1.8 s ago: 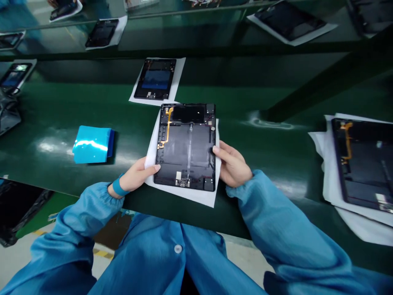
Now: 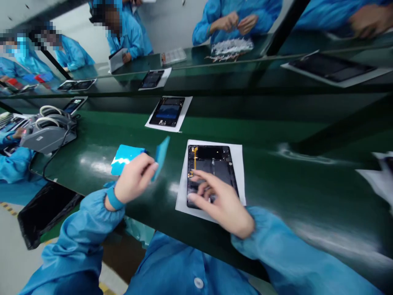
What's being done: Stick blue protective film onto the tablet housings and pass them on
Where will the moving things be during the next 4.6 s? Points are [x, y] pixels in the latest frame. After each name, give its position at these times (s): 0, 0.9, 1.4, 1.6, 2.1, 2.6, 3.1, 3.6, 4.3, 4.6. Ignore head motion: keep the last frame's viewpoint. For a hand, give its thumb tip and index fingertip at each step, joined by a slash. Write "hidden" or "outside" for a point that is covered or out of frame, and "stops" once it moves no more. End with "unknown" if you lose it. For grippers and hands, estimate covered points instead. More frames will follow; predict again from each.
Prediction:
blue protective film: [161, 157] [155, 128] [176, 160] [172, 166] [185, 191] [207, 190] [217, 179] [220, 180] [222, 183] [222, 183]
left hand: [155, 165]/[151, 170] [143, 135]/[138, 140] [154, 164]/[148, 168] [152, 173]/[149, 179] [191, 210]/[201, 209] [197, 179]/[197, 169] [189, 187]/[190, 190] [189, 190]/[189, 194] stops
right hand: [193, 191]/[193, 171] [175, 208]/[175, 209] unknown

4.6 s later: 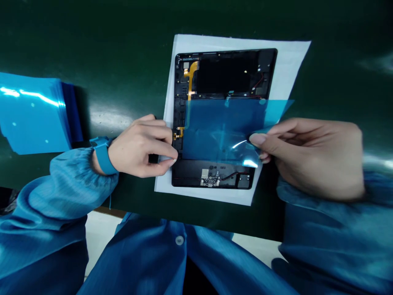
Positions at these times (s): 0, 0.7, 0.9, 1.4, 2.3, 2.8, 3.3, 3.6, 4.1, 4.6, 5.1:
black tablet housing on white sheet: [222, 120] [222, 120] [222, 120] [222, 120] [222, 120] [222, 120] [222, 120] [222, 120] [222, 120] [222, 120] [209, 126]
blue protective film: [228, 131] [227, 131] [226, 130] [222, 131] [224, 126] [223, 122] [223, 122] [223, 122] [223, 122] [223, 122] [214, 126]
left hand: [175, 158]/[174, 161] [173, 158]/[172, 162] [172, 158]/[173, 161] [172, 158]/[174, 162] [180, 151]/[188, 132] [238, 140]/[252, 118] [169, 102]/[179, 87] [171, 104]/[181, 88] [169, 102]/[179, 86] [193, 57]/[200, 35] [199, 45]/[194, 52]
right hand: [247, 139]/[259, 137] [244, 138]/[255, 136] [244, 137]/[254, 134] [243, 136]/[252, 132] [321, 98]/[310, 116] [358, 89]/[309, 118] [192, 133]/[187, 102] [192, 162]/[191, 130] [204, 159]/[222, 112] [238, 180]/[237, 145] [268, 140]/[275, 114]

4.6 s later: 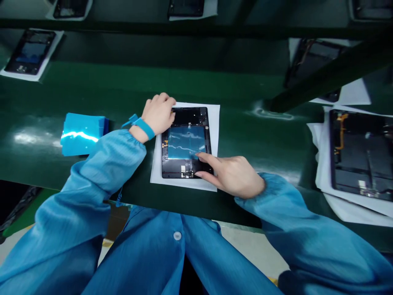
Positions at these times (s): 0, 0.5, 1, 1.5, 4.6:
black tablet housing on white sheet: [187, 143] [185, 147] [175, 130] [190, 59] [135, 63]
blue protective film: [187, 143] [186, 146] [175, 133] [190, 60] [136, 63]
left hand: [171, 114]/[174, 106] [175, 109]/[173, 111] [159, 82]/[154, 88] [171, 128]/[170, 117] [164, 139]/[156, 140]
right hand: [197, 171]/[197, 154] [211, 151]/[212, 139] [205, 151]/[202, 153] [207, 69]/[207, 86] [247, 124]/[220, 105]

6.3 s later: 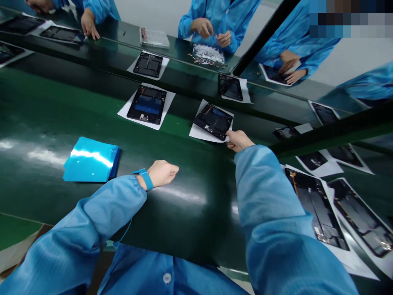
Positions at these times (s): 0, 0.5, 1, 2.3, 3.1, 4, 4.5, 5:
black tablet housing on white sheet: [210, 137] [194, 158] [192, 178] stops
blue protective film: hidden [93, 161] [93, 161] [155, 174] [181, 152] [165, 185] [187, 199] [188, 215]
left hand: [172, 173]/[166, 174] [172, 148]/[182, 157] [175, 174]/[172, 179] [150, 172]/[140, 181] [166, 142]/[152, 150] [160, 167]/[148, 174] [180, 215]/[172, 225] [191, 208]/[199, 196]

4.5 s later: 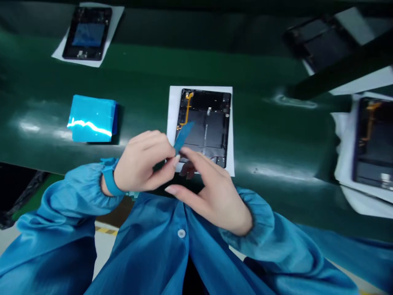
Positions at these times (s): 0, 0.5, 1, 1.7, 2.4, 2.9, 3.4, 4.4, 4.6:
blue protective film: [183, 137] [189, 158] [201, 162] [207, 141] [214, 116] [206, 132] [207, 132] [204, 132] [204, 132]
left hand: [177, 157]/[168, 167] [193, 153]/[203, 137] [197, 143]/[193, 139] [190, 124]/[182, 117] [175, 152]/[168, 160] [174, 147]/[175, 151] stops
right hand: [168, 189]/[172, 161] [195, 166]/[184, 157] [210, 162]/[193, 162] [220, 140]/[221, 142] [229, 122]/[238, 122] [217, 135]/[225, 137] stops

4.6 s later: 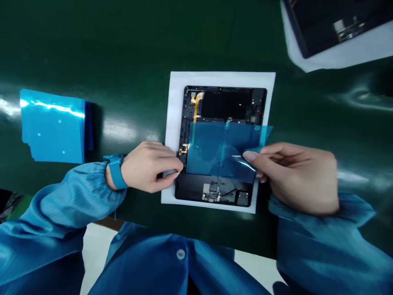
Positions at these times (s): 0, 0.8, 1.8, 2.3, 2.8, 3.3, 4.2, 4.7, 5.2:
black tablet housing on white sheet: [219, 146] [219, 146] [219, 146] [219, 146] [219, 146] [219, 146] [225, 147] [257, 80] outside
blue protective film: [225, 151] [225, 150] [231, 153] [231, 153] [231, 153] [231, 153] [234, 154] [282, 92] outside
left hand: [177, 170]/[178, 173] [177, 170]/[178, 173] [230, 161]/[242, 147] [185, 118]/[193, 104] [185, 119]/[193, 102] [212, 92]/[214, 71] [219, 70]/[215, 71] outside [162, 20]/[147, 34]
right hand: [242, 155]/[250, 156] [241, 154]/[249, 155] [300, 123]/[286, 128] [199, 160]/[194, 133] [203, 175]/[208, 145] [228, 176]/[238, 143] [264, 179]/[267, 160] [283, 140]/[263, 141] outside

